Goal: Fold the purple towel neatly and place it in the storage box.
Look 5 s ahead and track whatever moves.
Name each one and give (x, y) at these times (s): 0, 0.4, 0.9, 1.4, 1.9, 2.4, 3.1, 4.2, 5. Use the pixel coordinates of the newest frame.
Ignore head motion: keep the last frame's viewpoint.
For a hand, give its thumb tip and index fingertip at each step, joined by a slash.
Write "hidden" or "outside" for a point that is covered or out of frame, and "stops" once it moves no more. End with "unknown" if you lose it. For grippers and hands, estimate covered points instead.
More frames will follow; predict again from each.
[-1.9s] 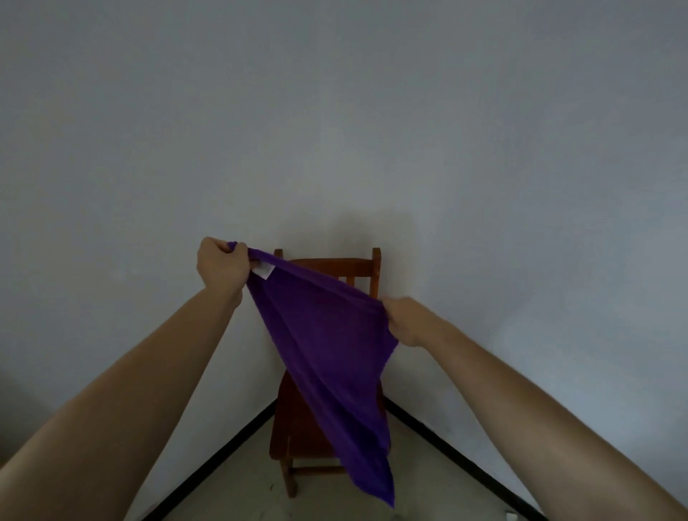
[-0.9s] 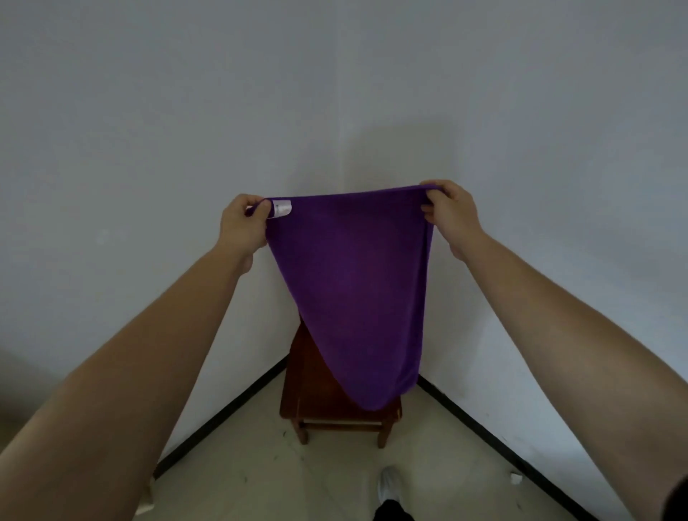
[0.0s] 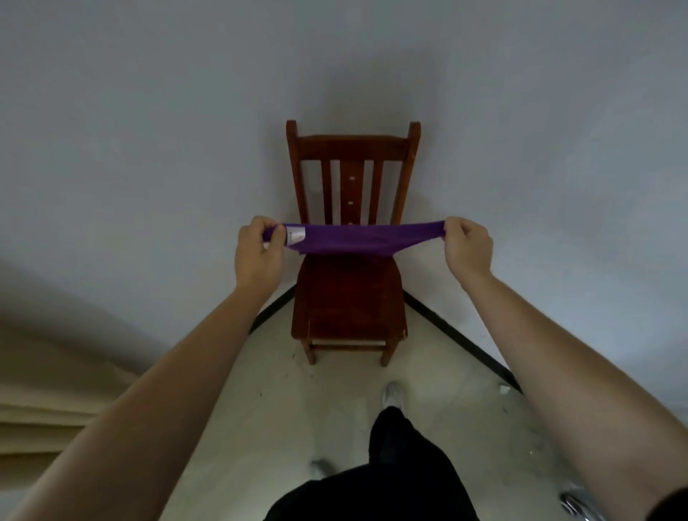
purple towel: (353, 238) (347, 322) (355, 308) (351, 296) (348, 306) (347, 308) (348, 268) (346, 285) (346, 241)
left hand: (278, 229)/(279, 231) (293, 347)/(295, 352) (299, 327)/(299, 329) (303, 286)/(301, 290) (308, 281)/(303, 282) (306, 294)/(302, 288) (300, 250)/(297, 249) (292, 291)/(289, 282) (289, 258)/(293, 255)
right hand: (451, 225)/(445, 243) (430, 336)/(427, 355) (418, 313)/(410, 318) (387, 273)/(389, 277) (385, 278)/(390, 278) (373, 289)/(367, 279) (379, 247)/(387, 243) (398, 256)/(399, 257) (402, 240)/(403, 236)

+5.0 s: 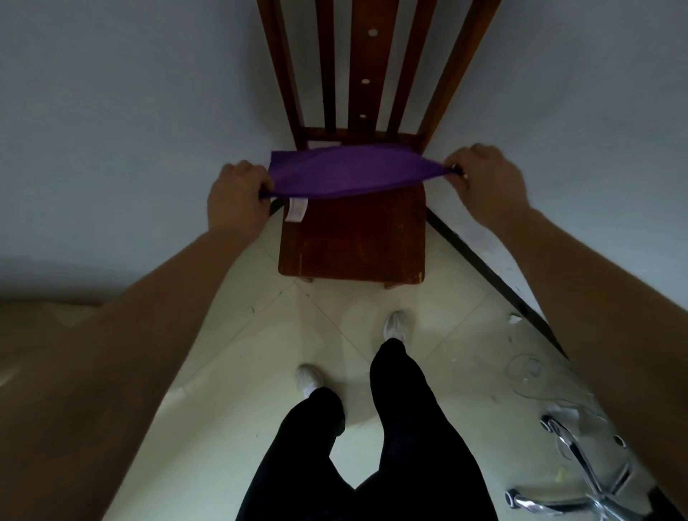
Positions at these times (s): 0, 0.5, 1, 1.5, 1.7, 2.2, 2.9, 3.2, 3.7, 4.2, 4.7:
purple towel: (353, 172) (353, 253) (351, 234) (346, 223) (349, 225) (349, 225) (360, 228) (364, 224) (330, 220) (320, 228) (320, 228)
left hand: (258, 195)/(264, 189) (299, 314)/(303, 307) (284, 230)/(283, 221) (278, 213)/(272, 204) (318, 208)/(287, 189) (355, 246)/(343, 213) (370, 254)/(357, 211) (374, 252)/(361, 211) (293, 221)/(286, 205) (276, 227)/(271, 229) (328, 263)/(306, 222)
right hand: (448, 172)/(450, 163) (426, 294)/(421, 289) (404, 203)/(404, 200) (399, 190)/(405, 184) (377, 197)/(398, 178) (369, 241)/(376, 211) (392, 225)/(406, 220) (399, 219)/(406, 211) (327, 219)/(329, 202) (328, 229)/(324, 224) (333, 256)/(340, 218)

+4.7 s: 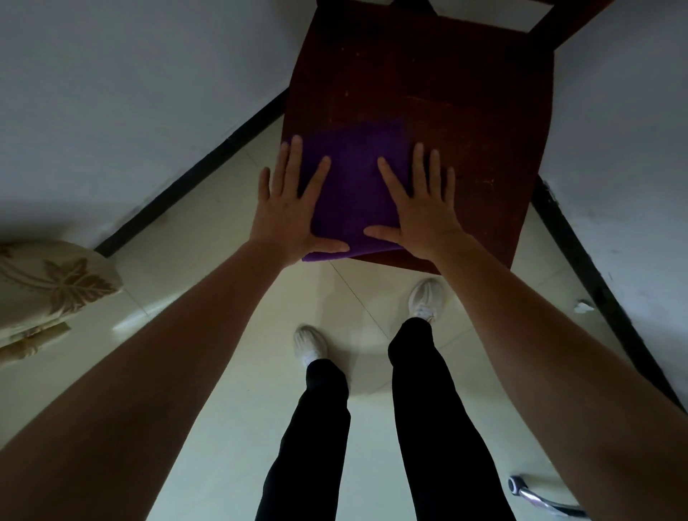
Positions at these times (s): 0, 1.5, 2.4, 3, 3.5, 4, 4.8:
purple towel: (353, 191) hidden hidden outside outside outside outside

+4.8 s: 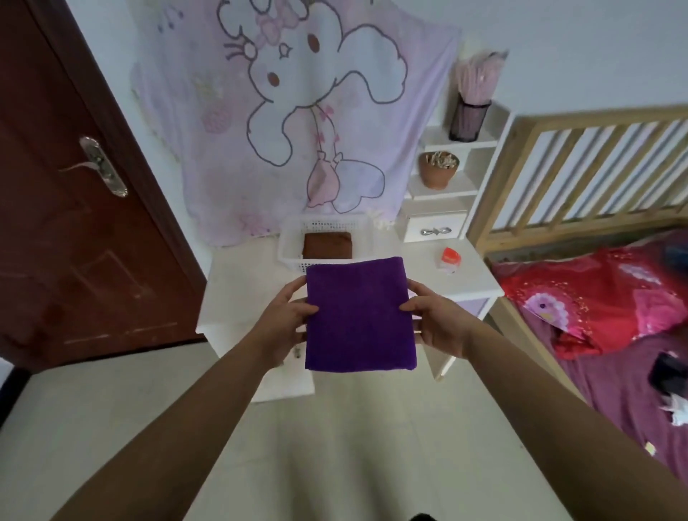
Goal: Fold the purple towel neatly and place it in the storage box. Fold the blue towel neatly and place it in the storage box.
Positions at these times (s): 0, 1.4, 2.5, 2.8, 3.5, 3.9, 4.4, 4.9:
purple towel: (359, 315) (327, 246) (327, 249) (327, 249) hidden hidden hidden hidden
left hand: (318, 313)/(317, 278) (303, 240)/(302, 232) (316, 219)/(313, 213) (331, 180)/(333, 177) (658, 204)/(665, 218) outside unknown
right hand: (400, 312)/(390, 283) (347, 244)/(351, 237) (334, 229)/(342, 215) (368, 195)/(381, 179) outside unknown

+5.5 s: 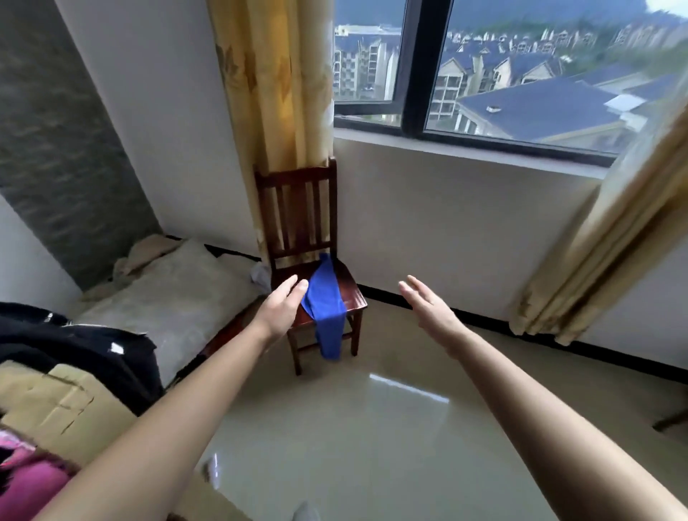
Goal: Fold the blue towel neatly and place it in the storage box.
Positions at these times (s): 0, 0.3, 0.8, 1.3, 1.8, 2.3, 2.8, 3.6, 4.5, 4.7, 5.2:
blue towel: (326, 304) (326, 304) (326, 304) (326, 304) (322, 308) (321, 311) (310, 250) (328, 196) (329, 198) (326, 196) (315, 177)
left hand: (305, 282)/(299, 275) (305, 219)/(296, 206) (301, 230)/(293, 230) (298, 281)/(290, 284) (290, 288)/(293, 286) (296, 293)/(297, 290) (299, 235)/(293, 236) (307, 201)/(304, 203) (284, 160)/(286, 154) (280, 157)/(279, 152) (271, 138)/(269, 137)
right hand: (399, 285)/(404, 277) (374, 235)/(387, 209) (342, 230)/(343, 215) (318, 264)/(317, 255) (327, 283)/(334, 288) (336, 277)/(340, 279) (331, 209)/(335, 220) (345, 146)/(344, 152) (368, 138)/(366, 148) (370, 135)/(368, 145) (351, 130)/(347, 132)

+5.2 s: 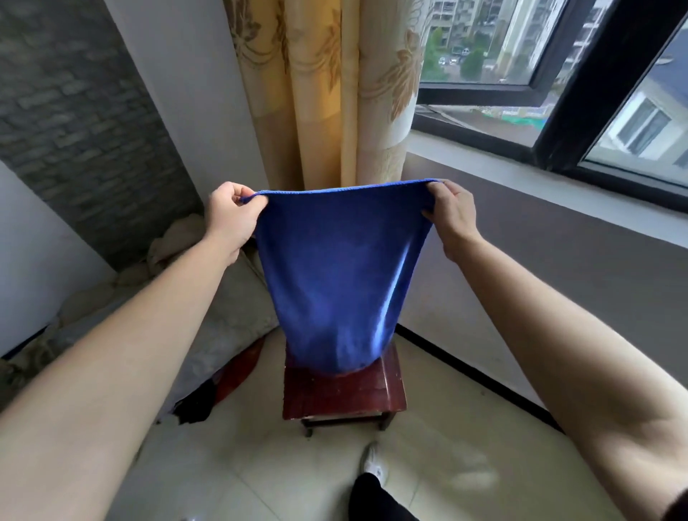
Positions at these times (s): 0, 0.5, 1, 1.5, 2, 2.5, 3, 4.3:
blue towel: (340, 271) (336, 247) (325, 385) (333, 425) (334, 382) (333, 378) (334, 391) (343, 383)
left hand: (263, 199)/(256, 199) (254, 199)/(251, 200) (262, 396)/(262, 399) (278, 476)/(281, 478) (292, 400)/(295, 402) (293, 386)/(287, 393) (285, 387)/(275, 394) (304, 359)/(304, 359)
right hand: (429, 191)/(418, 196) (427, 197)/(417, 203) (420, 382)/(409, 391) (417, 462)/(403, 457) (374, 418)/(368, 410) (313, 421)/(320, 421) (342, 440)/(358, 434) (390, 382)/(390, 383)

